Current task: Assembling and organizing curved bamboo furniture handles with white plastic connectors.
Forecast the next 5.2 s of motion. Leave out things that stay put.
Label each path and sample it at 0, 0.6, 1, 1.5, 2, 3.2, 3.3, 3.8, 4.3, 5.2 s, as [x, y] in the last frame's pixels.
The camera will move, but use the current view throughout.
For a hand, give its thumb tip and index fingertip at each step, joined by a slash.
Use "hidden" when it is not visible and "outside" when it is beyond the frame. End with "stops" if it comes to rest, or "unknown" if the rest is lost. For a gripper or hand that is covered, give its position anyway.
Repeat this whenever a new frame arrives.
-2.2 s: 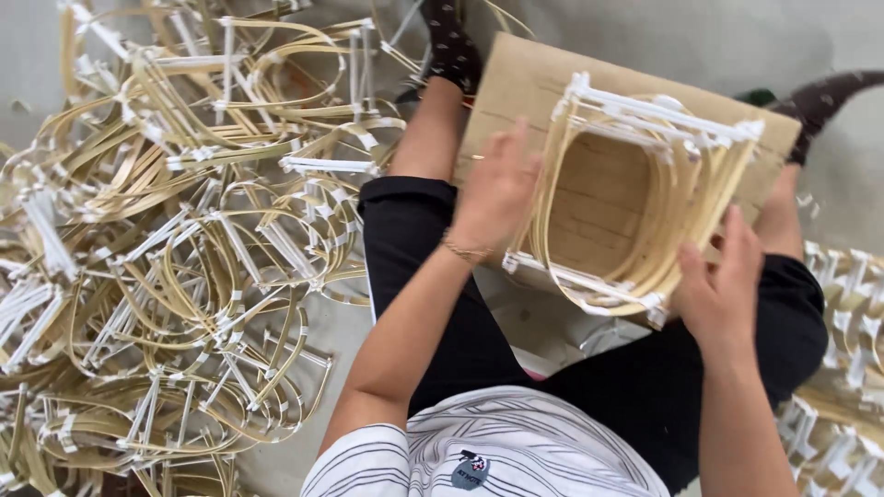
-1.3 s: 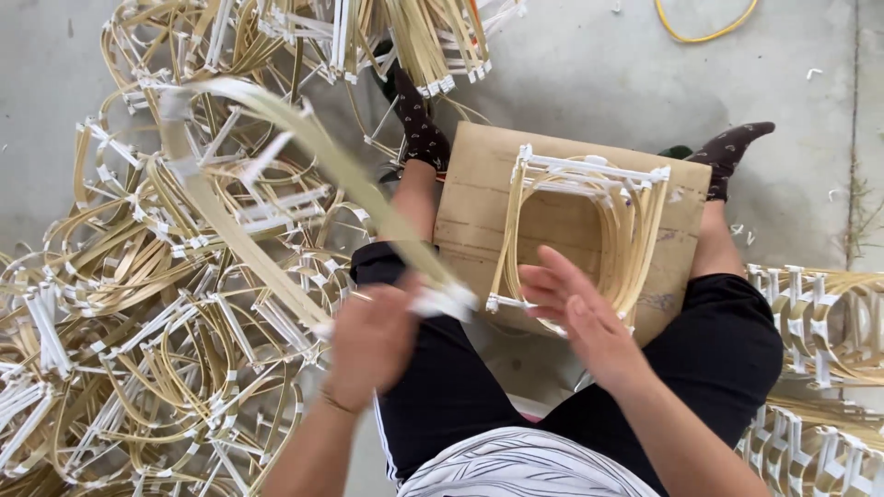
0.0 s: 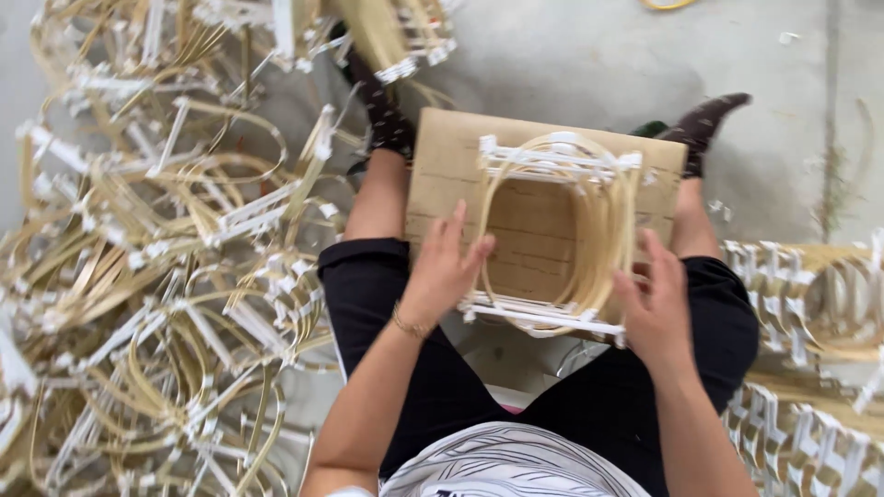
stack of bamboo handles: [555, 232] [555, 232] [555, 232] [555, 232] [529, 219] [533, 267] stops
curved bamboo handle: hidden [318, 163] [331, 239] [546, 236] [531, 212] hidden hidden hidden hidden hidden
white plastic tie strip: hidden hidden hidden hidden hidden hidden hidden [706, 365] [550, 274] [548, 348]
left hand: [485, 243]/[460, 201] [317, 195]/[297, 183] [235, 291]/[234, 255] [467, 215]/[456, 176] [462, 210]/[450, 162] [244, 223]/[233, 214] [251, 235]/[239, 224] [496, 247]/[501, 245] [501, 270]/[502, 272] [512, 277]/[504, 280]
right hand: [618, 274]/[645, 234] [699, 312]/[720, 268] [569, 309]/[589, 246] [612, 261]/[635, 214] [597, 227]/[614, 192] [576, 393]/[590, 383] [579, 389]/[591, 379] [702, 365]/[692, 363] [536, 273]/[535, 271] [525, 274]/[520, 277]

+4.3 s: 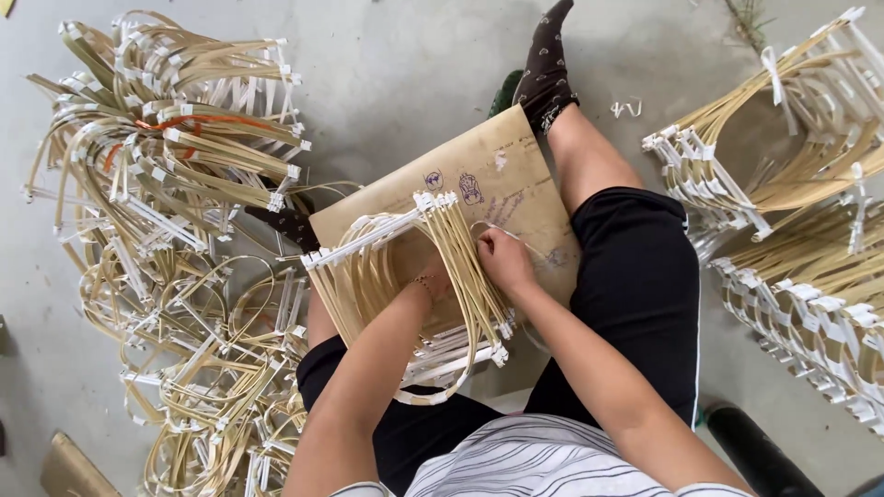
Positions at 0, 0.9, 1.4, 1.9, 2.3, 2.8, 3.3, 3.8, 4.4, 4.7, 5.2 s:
white plastic tie strip: [497, 232] [545, 295] [521, 280] [453, 251] [470, 248] [503, 252] [479, 273] [494, 253] [488, 261] [504, 289] [487, 270]
left hand: [467, 246]/[472, 244] [468, 254]/[468, 257] [446, 270]/[438, 270] [402, 262]/[397, 256] [401, 286]/[390, 295] [450, 300]/[441, 302] [434, 252]/[464, 271] [450, 253]/[464, 253] [428, 253]/[444, 262] [450, 277]/[457, 290] [460, 293]/[462, 284]
right hand: [482, 241]/[483, 237] [486, 238]/[486, 243] [482, 248]/[487, 248] [489, 240]/[498, 236] [539, 236]/[519, 225] [531, 234]/[516, 235] [470, 281]/[466, 282] [493, 278]/[491, 274] [515, 247]/[505, 268] [531, 258]/[539, 270] [501, 277]/[492, 258]

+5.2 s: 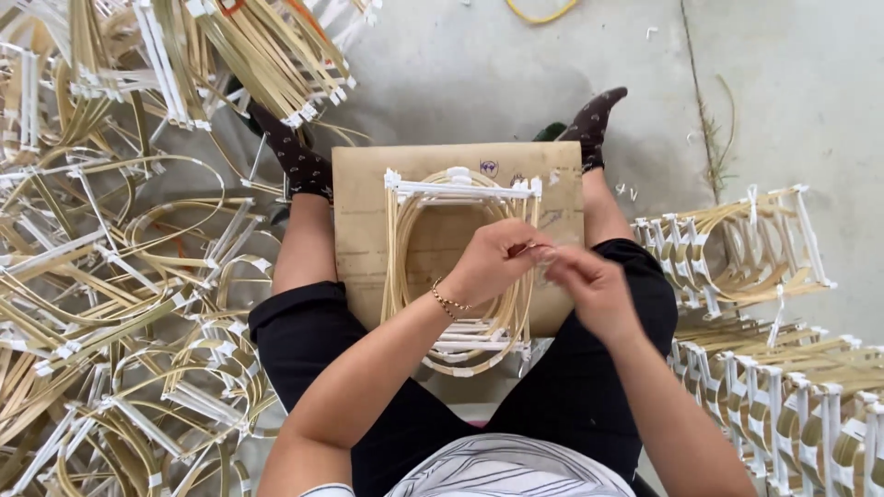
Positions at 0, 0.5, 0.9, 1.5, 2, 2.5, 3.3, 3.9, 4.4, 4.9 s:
white plastic tie strip: [541, 255] [547, 246] [545, 263] [553, 262] [553, 262] [578, 272] stops
white plastic tie strip: hidden hidden hidden hidden hidden hidden [612, 374] [492, 291] [438, 254] [388, 251]
left hand: [549, 251]/[550, 245] [549, 233]/[557, 229] [532, 258]/[540, 250] [539, 256]/[536, 251] [510, 248]/[506, 241] [493, 248]/[485, 240] [411, 269]/[419, 274] [433, 260]/[438, 258] [424, 253]/[424, 263] [332, 253]/[318, 257]
right hand: [560, 260]/[554, 245] [543, 263]/[535, 256] [552, 269]/[542, 261] [547, 257]/[550, 246] [641, 306]/[638, 291] [615, 363]/[619, 364] [558, 267]/[562, 260] [466, 236]/[468, 244] [458, 231]/[457, 239] [479, 243]/[475, 239]

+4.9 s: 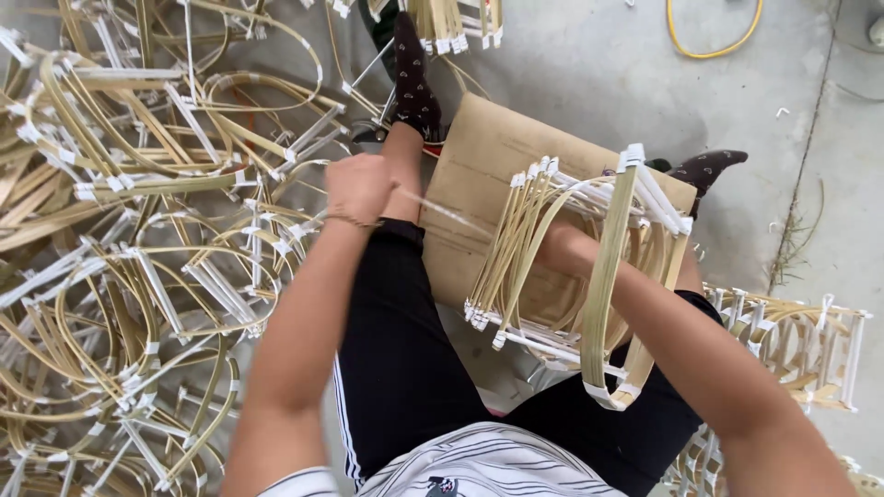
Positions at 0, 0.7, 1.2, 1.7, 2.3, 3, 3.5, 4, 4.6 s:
white plastic tie strip: [445, 211] [554, 289] [529, 282] [541, 286] [522, 255] [527, 280] [527, 260] [510, 272] [481, 309]
left hand: [397, 189]/[379, 186] [524, 271]/[519, 271] [538, 288]/[528, 265] [521, 283]/[524, 266] [483, 240]/[482, 241] [489, 218]/[487, 226] [513, 254]/[518, 244] [507, 257]/[517, 231] [497, 277]/[498, 268]
right hand: [531, 242]/[525, 235] [577, 293]/[561, 300] [515, 277]/[507, 275] [534, 275]/[538, 265] [558, 284]/[556, 276] [557, 273]/[552, 289] [515, 263]/[504, 250] [505, 276]/[500, 268] [511, 284]/[500, 280]

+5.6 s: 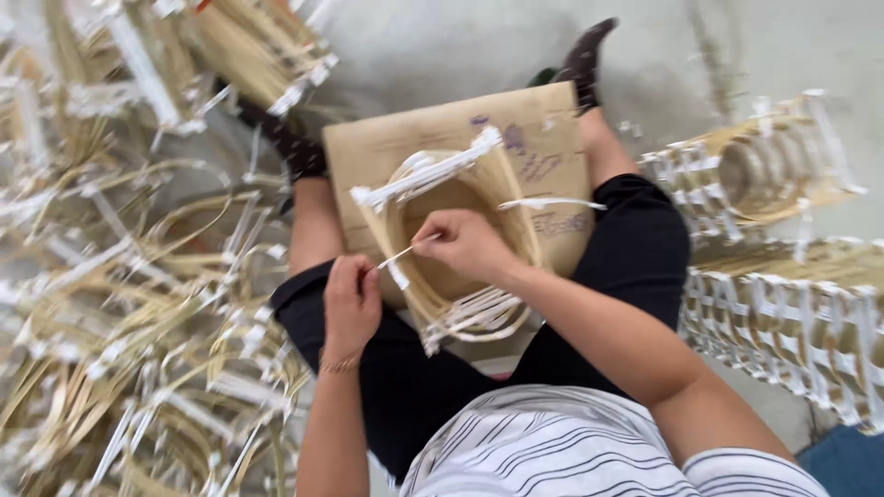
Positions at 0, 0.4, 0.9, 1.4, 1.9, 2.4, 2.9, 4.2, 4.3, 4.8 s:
stack of bamboo handles: [449, 237] [449, 237] [464, 209] [800, 153] [801, 160] hidden hidden [741, 172] stops
curved bamboo handle: hidden hidden hidden hidden hidden hidden [239, 381] [406, 226] [427, 218] [400, 195]
curved bamboo handle: hidden hidden hidden hidden hidden hidden [232, 371] [565, 174] [531, 174] [438, 255]
left hand: [371, 265]/[369, 267] [375, 278]/[376, 258] [358, 266]/[380, 229] [366, 260]/[391, 258] [338, 278]/[363, 277] [337, 291]/[337, 284] [264, 373]/[269, 378] [366, 170]/[377, 177] [381, 152]/[374, 148] [379, 232]/[370, 217]
right hand: [417, 245]/[421, 242] [531, 201]/[531, 170] [532, 246]/[529, 206] [803, 188]/[811, 184] [822, 202]/[813, 197] [714, 146]/[719, 133] [506, 231]/[494, 183] [596, 212]/[581, 215] [570, 237]/[555, 231] [474, 330]/[454, 301]

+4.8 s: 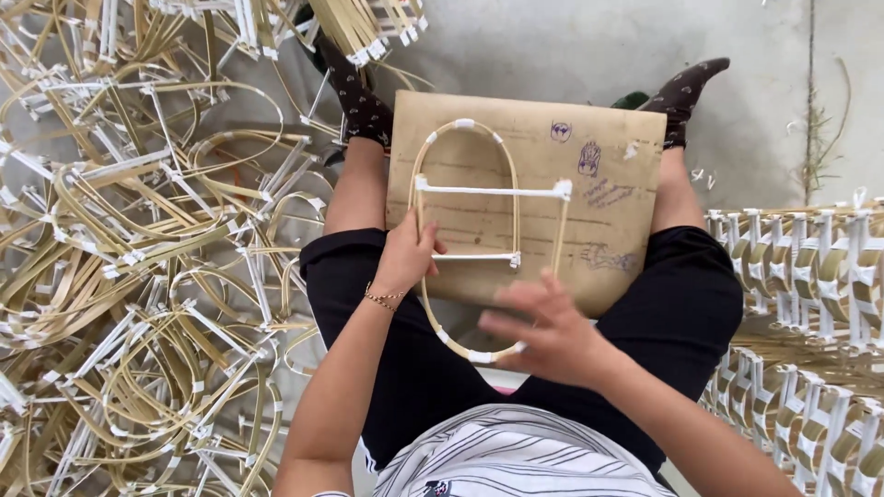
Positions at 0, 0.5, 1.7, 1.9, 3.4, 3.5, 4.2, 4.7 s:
curved bamboo handle: [466, 193] [466, 193] [388, 180] [451, 208] [500, 212] [508, 212] [524, 218] [522, 221]
curved bamboo handle: [490, 265] [471, 266] [534, 216] [534, 216] [505, 227] [510, 227] [530, 214] [531, 198]
left hand: [437, 225]/[430, 206] [413, 227]/[417, 217] [336, 204]/[343, 190] [373, 232]/[388, 215] [449, 224]/[444, 205] [451, 227]/[446, 205] [469, 229]/[459, 204] [426, 205]/[414, 183]
right hand: [508, 351]/[497, 318] [534, 275]/[527, 283] [581, 215]/[604, 188] [518, 239]/[527, 208] [539, 275]/[552, 245] [546, 277]/[562, 245] [562, 271]/[569, 239] [577, 259]/[595, 227]

